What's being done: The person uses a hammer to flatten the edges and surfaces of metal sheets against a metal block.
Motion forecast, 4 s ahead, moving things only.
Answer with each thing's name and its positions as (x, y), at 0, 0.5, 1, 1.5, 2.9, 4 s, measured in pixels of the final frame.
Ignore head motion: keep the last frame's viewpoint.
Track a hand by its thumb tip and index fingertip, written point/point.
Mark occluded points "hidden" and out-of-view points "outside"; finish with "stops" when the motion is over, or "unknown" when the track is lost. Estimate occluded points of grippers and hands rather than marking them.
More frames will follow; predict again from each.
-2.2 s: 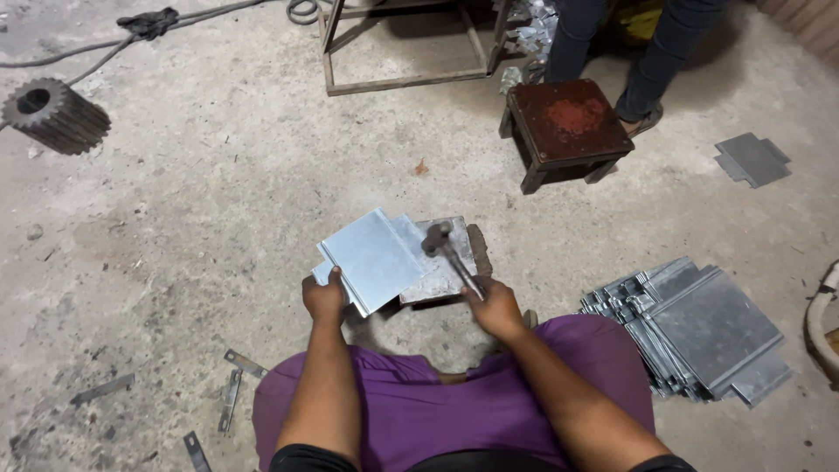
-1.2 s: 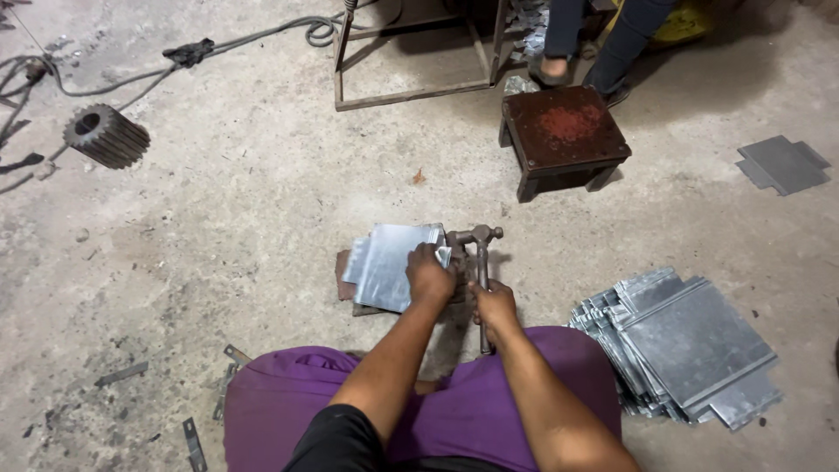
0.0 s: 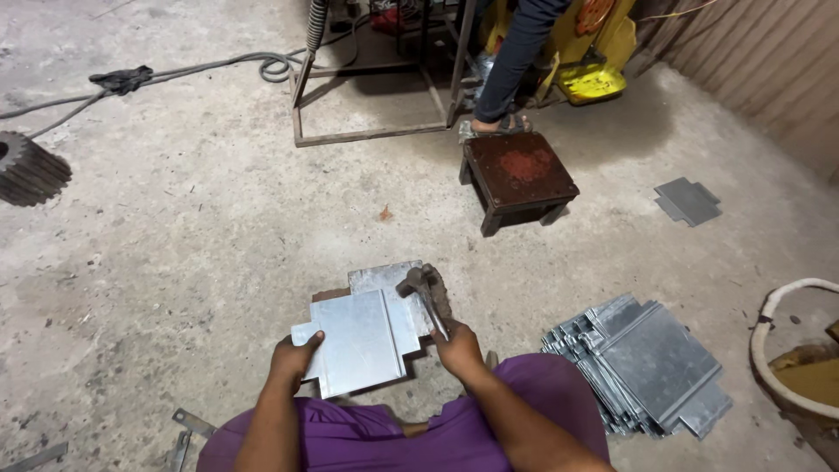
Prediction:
ball-peen hammer: (427, 302) (430, 302) (494, 259) (411, 263) (436, 235) (400, 286)
left hand: (320, 334)/(310, 338) (316, 332)/(288, 339) stops
right hand: (432, 329)/(437, 321) (436, 331)/(444, 318) (471, 295)/(474, 272) (420, 300)/(428, 283) (433, 278)/(434, 262) (411, 306)/(419, 292)

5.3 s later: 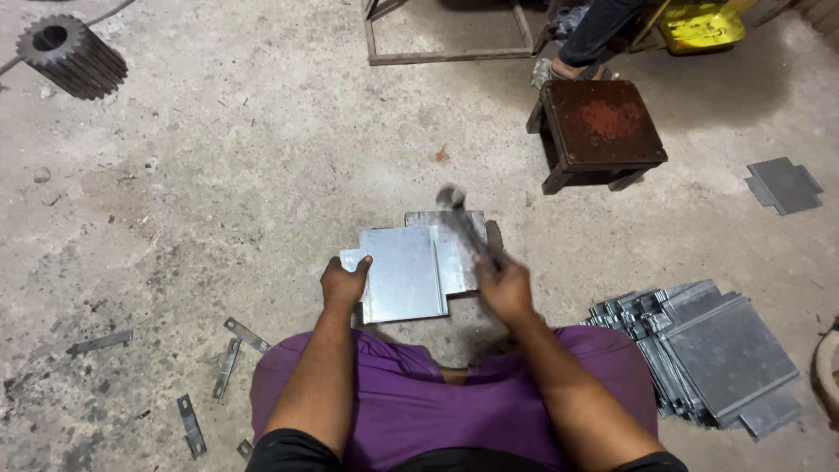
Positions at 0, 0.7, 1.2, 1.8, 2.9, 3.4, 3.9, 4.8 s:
ball-peen hammer: (468, 228) (476, 211) (454, 257) (469, 250) (564, 189) (492, 194) (458, 251) (529, 179)
right hand: (479, 260)/(488, 246) (483, 253)/(490, 232) (469, 280)/(473, 267) (467, 281)/(472, 264) (541, 241)/(534, 220) (500, 236)/(500, 224) (472, 281)/(480, 273) (518, 232)/(522, 215)

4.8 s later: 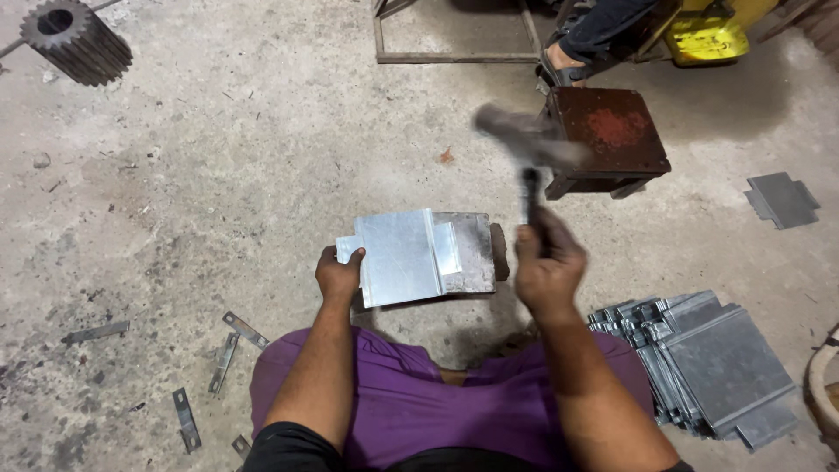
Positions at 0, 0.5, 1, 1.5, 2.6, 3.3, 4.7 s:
ball-peen hammer: (531, 178) (464, 224) (450, 266) (569, 241) (499, 194) (517, 177) (571, 200)
right hand: (519, 231)/(523, 214) (479, 259)/(487, 249) (467, 288)/(470, 277) (529, 265)/(533, 247) (504, 244)/(510, 230) (518, 231)/(522, 216) (547, 252)/(545, 234)

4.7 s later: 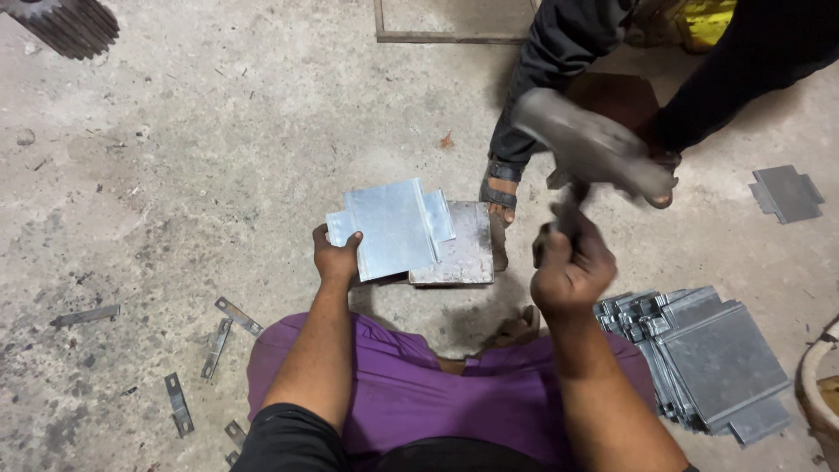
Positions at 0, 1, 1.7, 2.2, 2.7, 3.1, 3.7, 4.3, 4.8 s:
ball-peen hammer: (579, 184) (454, 251) (454, 248) (501, 263) (606, 235) (466, 225) (461, 248) (492, 246) (520, 227)
right hand: (552, 236)/(551, 218) (467, 283)/(477, 277) (466, 281)/(478, 266) (487, 276)/(493, 264) (549, 262)/(552, 245) (476, 268)/(480, 256) (480, 284)/(483, 274) (494, 283)/(497, 273) (519, 265)/(519, 253)

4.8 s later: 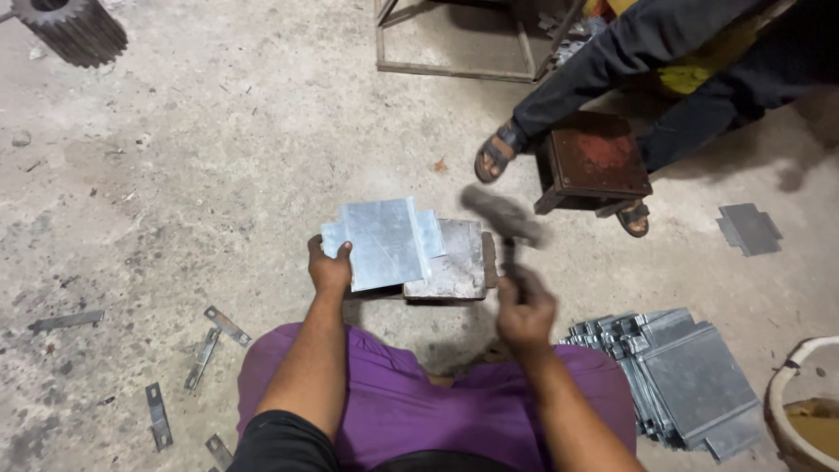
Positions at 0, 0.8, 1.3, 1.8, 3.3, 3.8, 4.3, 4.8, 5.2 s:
tabbed galvanized metal sheet: (384, 243) (384, 241) (385, 243) (384, 246) (394, 274) (395, 278) (392, 273) (391, 269) (390, 266)
ball-peen hammer: (506, 244) (478, 258) (446, 256) (471, 251) (485, 261) (514, 235) (605, 198) (528, 172) (451, 243)
left hand: (348, 244)/(322, 236) (349, 242)/(323, 235) (349, 242)/(327, 235) (346, 245)/(326, 240) (365, 264)/(337, 262) (371, 272)/(339, 269) (367, 267)/(333, 263) (363, 263)/(327, 259) (361, 263)/(329, 260)
right hand: (504, 279)/(505, 269) (473, 285)/(475, 271) (454, 283)/(457, 278) (472, 273)/(472, 282) (488, 298)/(496, 284) (495, 258)/(510, 236) (547, 239)/(561, 218) (517, 228)/(526, 210) (462, 271)/(470, 251)

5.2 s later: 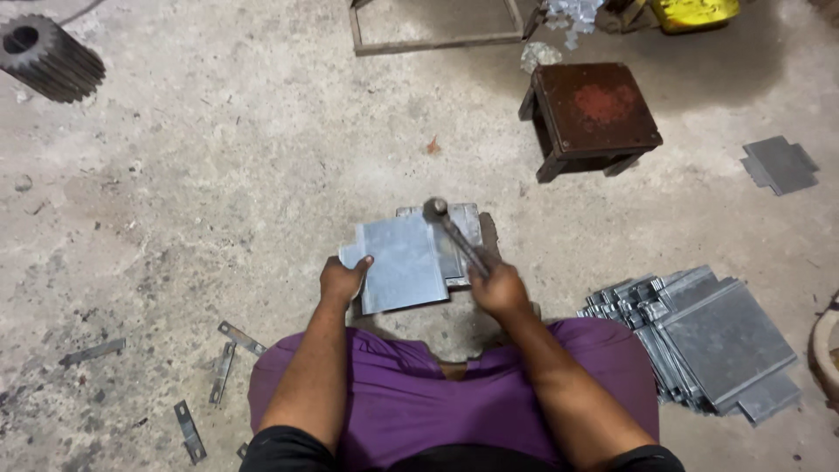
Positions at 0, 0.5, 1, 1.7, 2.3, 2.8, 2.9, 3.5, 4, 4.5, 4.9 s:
ball-peen hammer: (455, 236) (505, 232) (611, 186) (543, 222) (609, 212) (565, 161) (635, 191) (603, 178) (495, 187) (469, 238) (612, 232)
left hand: (371, 262)/(340, 263) (371, 262)/(340, 264) (376, 263)/(340, 261) (378, 260)/(340, 256) (377, 262)/(347, 254) (376, 262)/(341, 251) (376, 261)/(340, 251) (374, 259)/(339, 252) (375, 260)/(342, 254) (371, 260)/(340, 246) (370, 259)/(343, 245)
right hand: (470, 263)/(476, 242) (495, 257)/(506, 242) (550, 229)/(566, 203) (516, 249)/(528, 230) (542, 240)/(556, 219) (540, 227)/(547, 204) (560, 236)/(569, 214) (545, 233)/(553, 213) (502, 240)/(512, 220) (478, 276)/(486, 255) (547, 255)/(558, 242)

